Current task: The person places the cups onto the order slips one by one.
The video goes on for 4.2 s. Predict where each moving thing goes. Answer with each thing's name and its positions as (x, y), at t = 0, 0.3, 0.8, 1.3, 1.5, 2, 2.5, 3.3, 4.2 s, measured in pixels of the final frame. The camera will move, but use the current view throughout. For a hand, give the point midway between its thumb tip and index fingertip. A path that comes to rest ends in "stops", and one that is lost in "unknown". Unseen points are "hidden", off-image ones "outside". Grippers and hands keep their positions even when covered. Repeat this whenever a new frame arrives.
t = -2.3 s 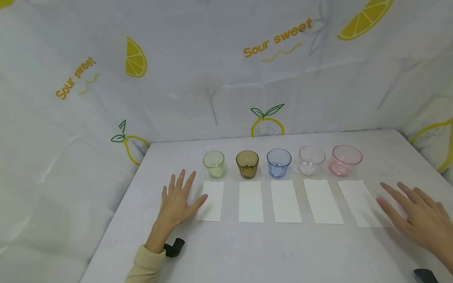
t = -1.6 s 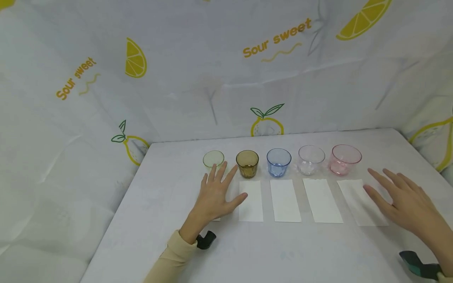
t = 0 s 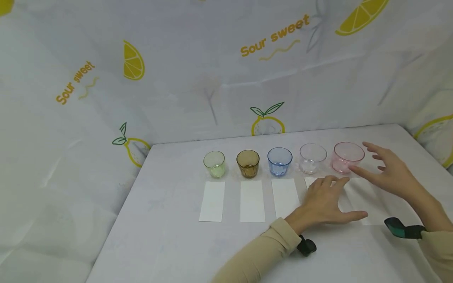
pink transparent cup: (347, 157) (347, 157) (347, 157) (347, 157) (347, 157) (353, 158) (362, 164) (369, 182) (370, 186)
right hand: (365, 157) (362, 154) (357, 151) (355, 152) (352, 152) (358, 152) (367, 161) (374, 179) (376, 182)

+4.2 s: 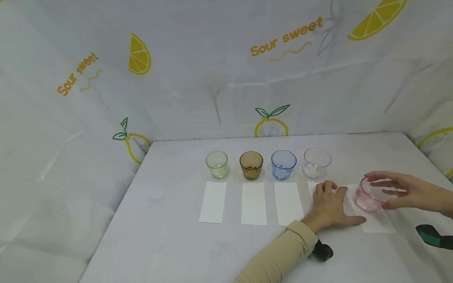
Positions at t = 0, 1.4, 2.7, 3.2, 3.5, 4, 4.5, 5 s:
left hand: (363, 206) (364, 199) (330, 192) (329, 197) (329, 198) (326, 201) stops
right hand: (381, 189) (379, 189) (332, 157) (322, 157) stops

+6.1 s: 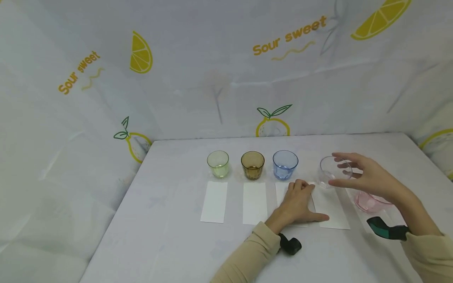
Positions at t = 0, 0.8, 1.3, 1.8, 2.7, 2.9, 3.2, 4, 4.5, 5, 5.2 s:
clear colorless cup: (334, 172) (333, 187) (332, 191) stops
left hand: (328, 203) (328, 203) (328, 204) (329, 205) (320, 194) (311, 193) (299, 190) (291, 190) (290, 191) (291, 196) (290, 197)
right hand: (338, 170) (337, 185) (336, 189) (336, 189) (335, 188) (335, 188) (334, 185) (299, 160) (290, 158) stops

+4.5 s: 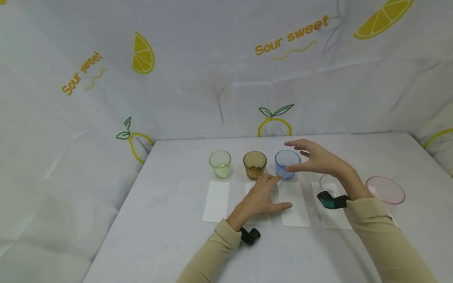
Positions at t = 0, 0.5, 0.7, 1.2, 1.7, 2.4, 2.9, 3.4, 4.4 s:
blue transparent cup: (287, 164) (287, 164) (287, 164) (287, 164) (287, 164) (287, 164) (287, 164) (291, 164) (295, 178)
left hand: (292, 191) (293, 196) (293, 197) (291, 199) stops
right hand: (292, 158) (291, 159) (290, 160) (289, 161) (289, 161) (289, 161) (288, 161) (292, 161) (296, 175)

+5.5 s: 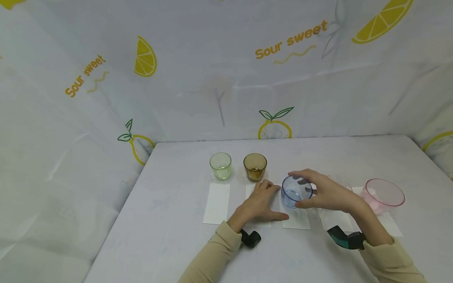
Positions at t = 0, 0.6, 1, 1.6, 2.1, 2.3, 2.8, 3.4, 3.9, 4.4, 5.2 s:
left hand: (291, 203) (291, 203) (291, 203) (291, 203) (290, 204) (291, 203) (290, 200) (275, 197) (256, 196) (254, 197) (255, 201)
right hand: (296, 190) (295, 194) (294, 195) (294, 193) (293, 193) (293, 193) (294, 183) (285, 172) (270, 166) (261, 163) (258, 162)

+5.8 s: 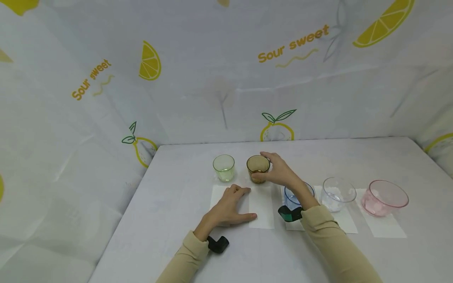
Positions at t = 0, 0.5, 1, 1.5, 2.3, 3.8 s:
amber transparent cup: (258, 169) (258, 168) (258, 169) (258, 169) (260, 171) (261, 189)
right hand: (262, 165) (262, 164) (262, 164) (263, 164) (264, 166) (264, 186)

